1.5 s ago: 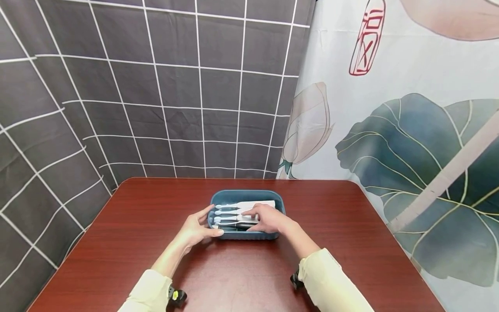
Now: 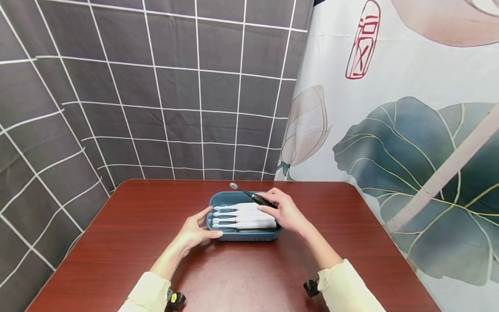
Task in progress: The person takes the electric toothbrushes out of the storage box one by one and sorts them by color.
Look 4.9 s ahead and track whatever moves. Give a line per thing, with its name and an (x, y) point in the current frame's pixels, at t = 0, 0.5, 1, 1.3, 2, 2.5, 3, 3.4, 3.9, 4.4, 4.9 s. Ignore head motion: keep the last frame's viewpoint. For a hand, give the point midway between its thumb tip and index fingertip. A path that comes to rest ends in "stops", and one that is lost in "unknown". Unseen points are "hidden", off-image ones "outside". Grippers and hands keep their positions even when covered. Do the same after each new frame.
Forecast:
black electric toothbrush: (258, 198) (297, 189) (313, 187) (313, 188) stops
right hand: (259, 203) (298, 191) (314, 184) (314, 187) (313, 188) (312, 189) (313, 188) (315, 188) (259, 199) (246, 209) (243, 207)

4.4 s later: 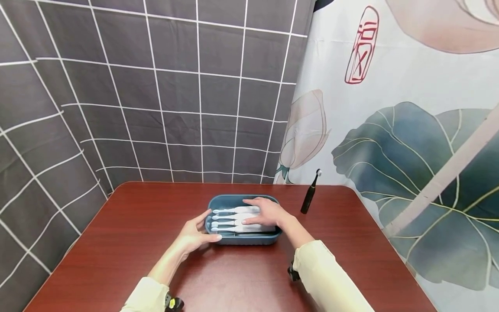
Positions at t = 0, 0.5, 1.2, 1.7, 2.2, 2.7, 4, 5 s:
white electric toothbrush: (244, 209) (242, 209) (241, 209) (241, 209) (241, 211) (244, 205) (317, 223) (312, 230)
right hand: (245, 212) (243, 210) (245, 209) (246, 209) (243, 212) (245, 206) (316, 224) (311, 231)

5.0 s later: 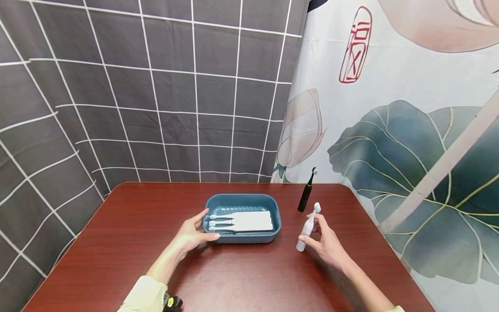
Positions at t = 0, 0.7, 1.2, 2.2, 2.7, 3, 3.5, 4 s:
right hand: (307, 229) (299, 249) (253, 218) (237, 214) (234, 216) (234, 218) (238, 215) (239, 206)

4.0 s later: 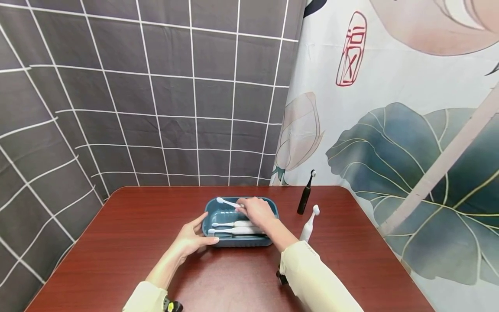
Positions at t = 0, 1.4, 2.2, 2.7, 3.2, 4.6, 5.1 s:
white electric toothbrush: (244, 209) (290, 228) (327, 233) (322, 234) stops
right hand: (238, 209) (290, 223) (329, 228) (324, 229) (324, 232) (243, 233) (241, 238)

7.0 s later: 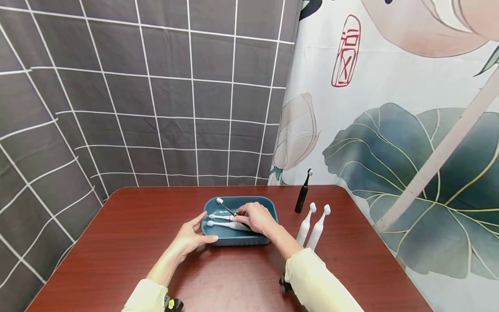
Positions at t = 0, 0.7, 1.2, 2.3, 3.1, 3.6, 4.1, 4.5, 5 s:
black electric toothbrush: (241, 218) (243, 213) (254, 210) (314, 228) (340, 209) (319, 200) (314, 196) stops
right hand: (236, 219) (239, 212) (250, 207) (316, 223) (345, 203) (324, 193) (319, 191) stops

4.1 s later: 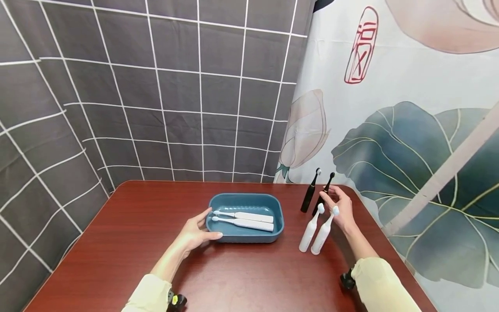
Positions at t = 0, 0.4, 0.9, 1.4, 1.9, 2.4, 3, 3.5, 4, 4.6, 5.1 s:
white electric toothbrush: (245, 224) (245, 224) (245, 224) (245, 224) (245, 224) (245, 224) (243, 223) (244, 224) (246, 211) (259, 199) (272, 204)
right hand: (327, 191) (326, 191) (326, 192) (354, 198) (318, 206) (246, 215) (239, 224) (241, 226) (244, 213) (257, 198) (270, 204)

